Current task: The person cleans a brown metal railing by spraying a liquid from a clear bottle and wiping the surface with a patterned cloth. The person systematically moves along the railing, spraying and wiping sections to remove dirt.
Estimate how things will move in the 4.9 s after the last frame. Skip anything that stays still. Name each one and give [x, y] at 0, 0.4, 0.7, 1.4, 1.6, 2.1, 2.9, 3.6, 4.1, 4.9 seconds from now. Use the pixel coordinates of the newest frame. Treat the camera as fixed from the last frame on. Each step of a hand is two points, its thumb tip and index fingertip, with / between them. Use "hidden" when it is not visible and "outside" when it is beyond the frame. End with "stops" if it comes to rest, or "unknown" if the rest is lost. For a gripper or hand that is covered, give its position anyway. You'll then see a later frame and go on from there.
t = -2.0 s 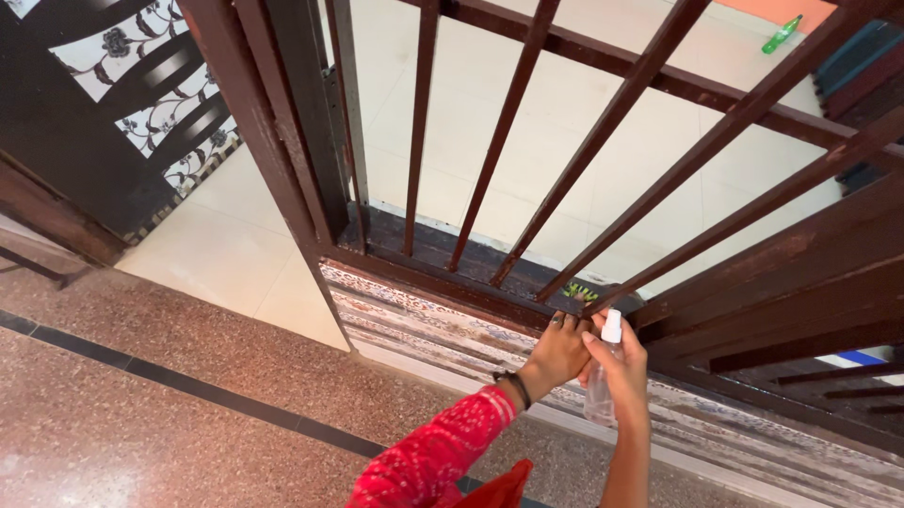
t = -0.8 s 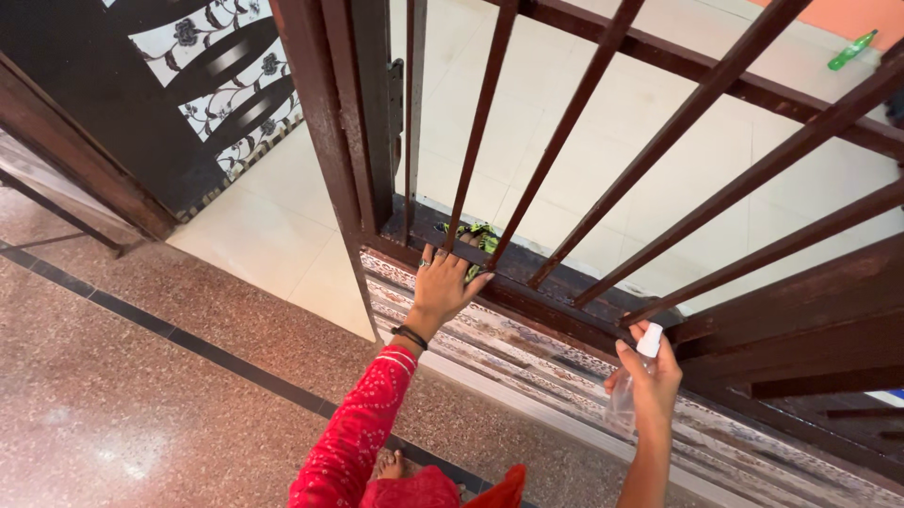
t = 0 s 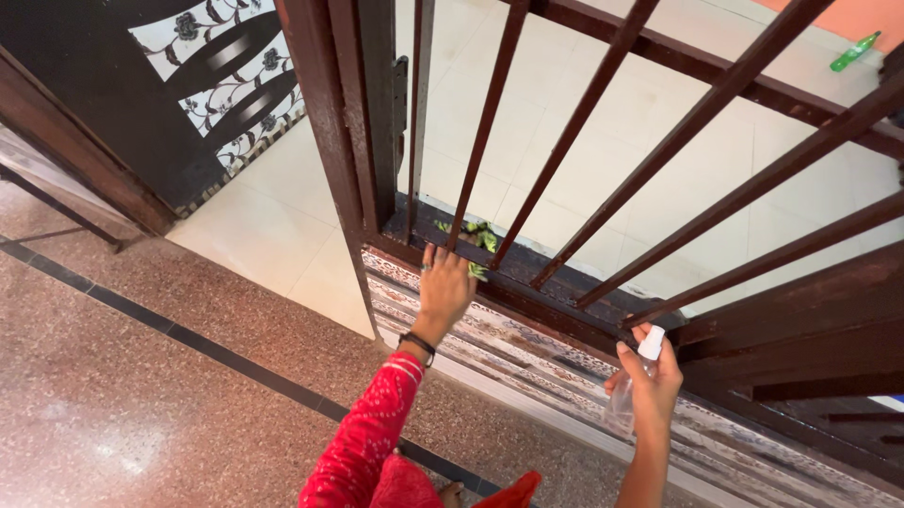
green and black patterned cloth: [470, 258] [449, 268] [351, 244] [411, 218] [409, 219] [406, 220] [435, 220] [434, 231] [471, 250] [473, 249]
left hand: [471, 272]/[464, 249] [445, 274]/[443, 253] [365, 266]/[362, 254] [417, 259]/[409, 232] [408, 261]/[406, 236] [409, 255]/[400, 238] [436, 251]/[439, 232] [435, 249]/[441, 236] [493, 275]/[474, 288] [479, 280]/[482, 281]

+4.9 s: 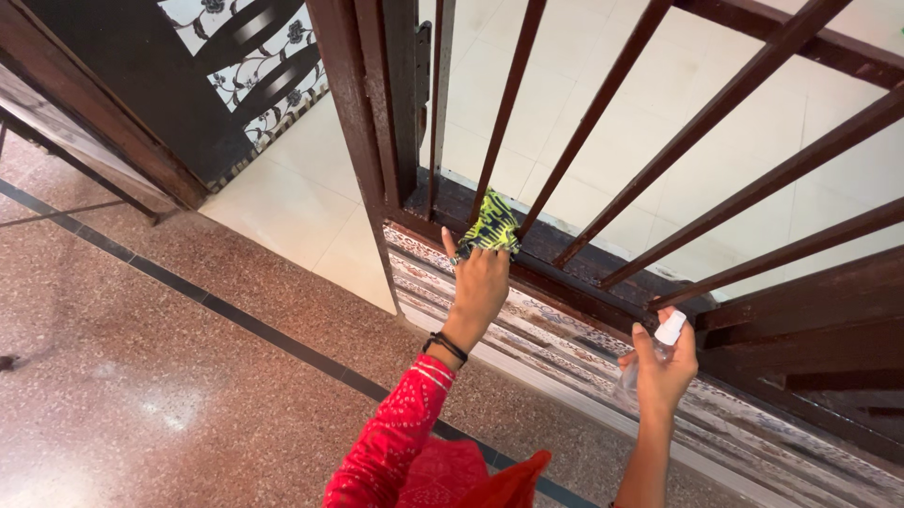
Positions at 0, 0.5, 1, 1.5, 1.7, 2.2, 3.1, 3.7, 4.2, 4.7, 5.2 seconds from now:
green and black patterned cloth: [492, 229] [488, 233] [538, 244] [540, 238] [540, 239] [594, 287] [585, 270] [630, 295] [623, 288] [629, 294] [684, 313]
clear spray bottle with white nozzle: [648, 360] [648, 359] [644, 358] [646, 356] [646, 355] [650, 355] [649, 358] [702, 380] [665, 375] [664, 379] [676, 416]
left hand: [497, 260]/[500, 261] [495, 263]/[498, 266] [532, 271]/[536, 264] [540, 267]/[542, 265] [542, 267]/[544, 267] [581, 305]/[601, 285] [583, 301]/[580, 299] [624, 311]/[649, 290] [621, 321]/[633, 296] [628, 322]/[638, 306] [675, 333]/[701, 300]
right hand: [639, 327]/[663, 308] [640, 328]/[662, 309] [638, 327]/[661, 308] [639, 326]/[663, 308] [639, 325]/[662, 307] [642, 328]/[666, 308] [641, 329]/[666, 308] [704, 348]/[743, 336] [657, 345]/[690, 322] [656, 351]/[689, 325] [677, 389]/[700, 385]

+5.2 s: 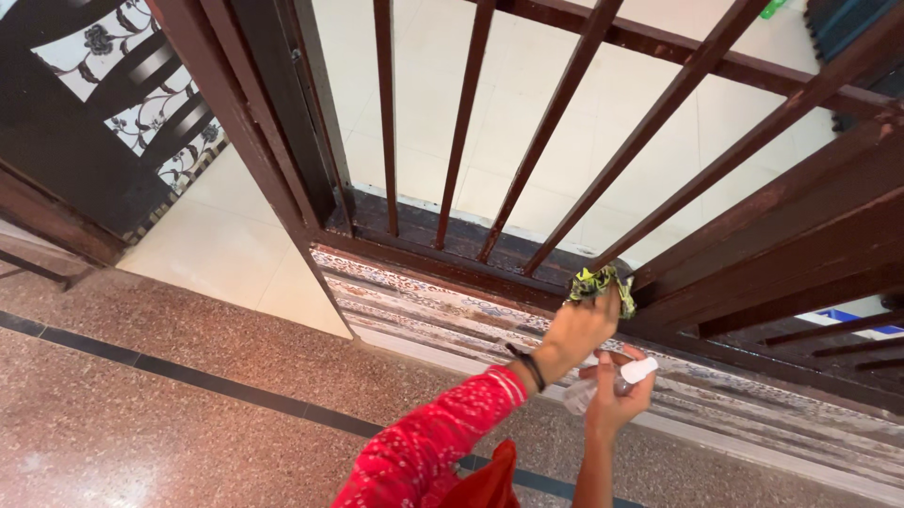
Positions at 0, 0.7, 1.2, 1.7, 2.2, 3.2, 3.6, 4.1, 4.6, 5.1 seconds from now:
green and black patterned cloth: [600, 286] [587, 271] [681, 239] [756, 185] [631, 270] [635, 115] [571, 207] [519, 265] [573, 56] [517, 177]
clear spray bottle with white nozzle: [607, 384] [605, 393] [603, 386] [605, 385] [621, 380] [656, 239] stops
left hand: [596, 307]/[613, 273] [593, 313]/[595, 297] [679, 261]/[674, 211] [785, 213]/[775, 202] [651, 290]/[641, 286] [648, 154]/[629, 147] [586, 225]/[569, 225] [532, 284]/[524, 283] [592, 123]/[582, 98] [544, 199]/[523, 206]
right hand: [604, 358]/[624, 351] [604, 364]/[622, 354] [609, 361]/[629, 349] [602, 363]/[623, 351] [624, 352]/[647, 342] [651, 204]/[679, 174] [656, 201]/[674, 184] [652, 205]/[677, 184] [657, 207]/[686, 185] [656, 208]/[689, 186]

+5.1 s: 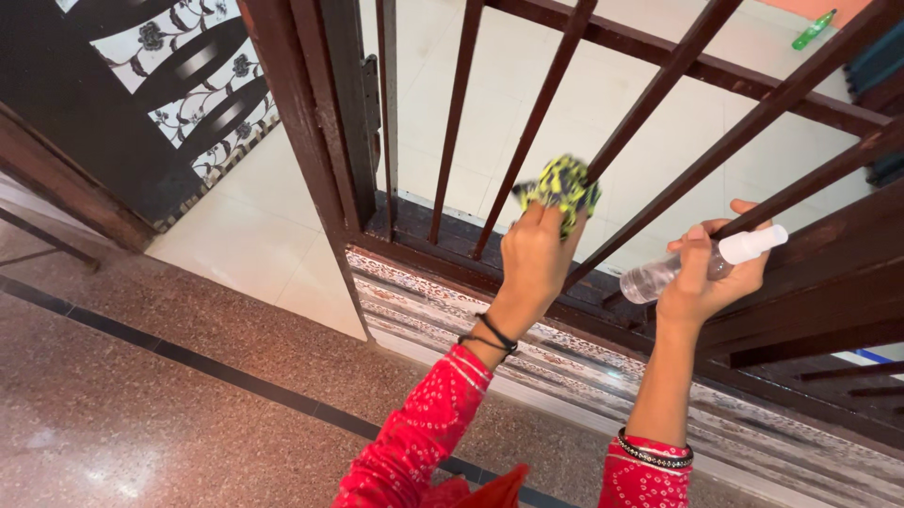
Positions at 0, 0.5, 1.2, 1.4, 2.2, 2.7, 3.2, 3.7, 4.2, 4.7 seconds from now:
green and black patterned cloth: [559, 190] [514, 261] [526, 56] [516, 101] [468, 239] [395, 110] [440, 99] [431, 202] [394, 227] [408, 216]
left hand: [584, 213]/[563, 219] [528, 277]/[515, 281] [572, 82]/[544, 92] [541, 128]/[525, 134] [485, 252]/[472, 254] [425, 140]/[404, 126] [462, 124]/[447, 134] [442, 218]/[433, 220] [399, 246]/[390, 227] [411, 236]/[415, 213]

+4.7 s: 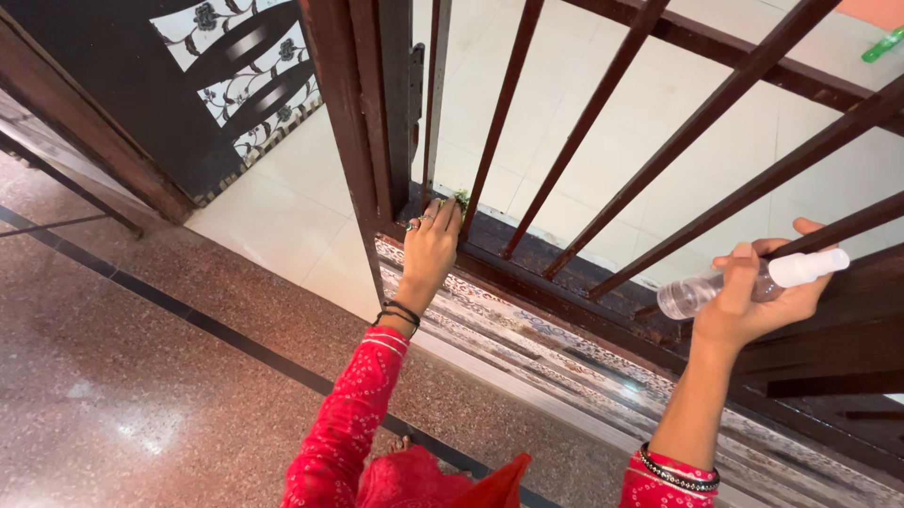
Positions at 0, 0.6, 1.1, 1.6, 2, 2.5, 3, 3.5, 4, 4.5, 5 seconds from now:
green and black patterned cloth: [446, 207] [446, 210] [448, 210] [398, 209] [417, 206] [411, 214] [420, 251] [458, 256] [601, 332] [600, 327] [457, 252]
left hand: [448, 228]/[454, 206] [443, 242]/[455, 210] [438, 249]/[454, 215] [396, 228]/[400, 212] [400, 254]/[418, 210] [408, 251]/[412, 218] [422, 271]/[421, 257] [493, 268]/[490, 245] [650, 362]/[635, 341] [642, 363]/[638, 319] [500, 273]/[478, 245]

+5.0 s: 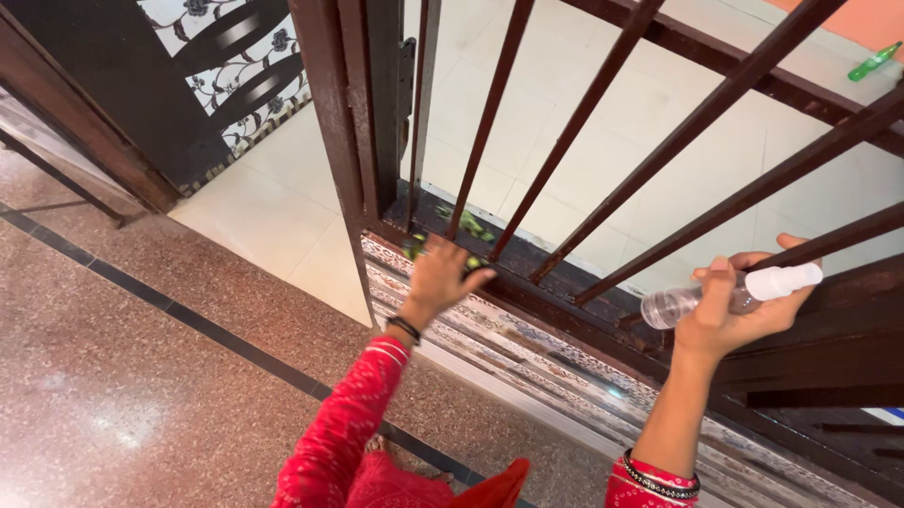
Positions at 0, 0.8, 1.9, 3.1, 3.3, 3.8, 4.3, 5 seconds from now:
green and black patterned cloth: [444, 253] [424, 247] [461, 275] [590, 337] [581, 328] [428, 237] [431, 246] [436, 242]
left hand: [487, 275]/[465, 246] [478, 282]/[448, 241] [519, 324]/[487, 263] [651, 404]/[632, 337] [633, 380]/[621, 332] [483, 261]/[460, 221] [488, 283]/[459, 228] [461, 262]/[460, 240]

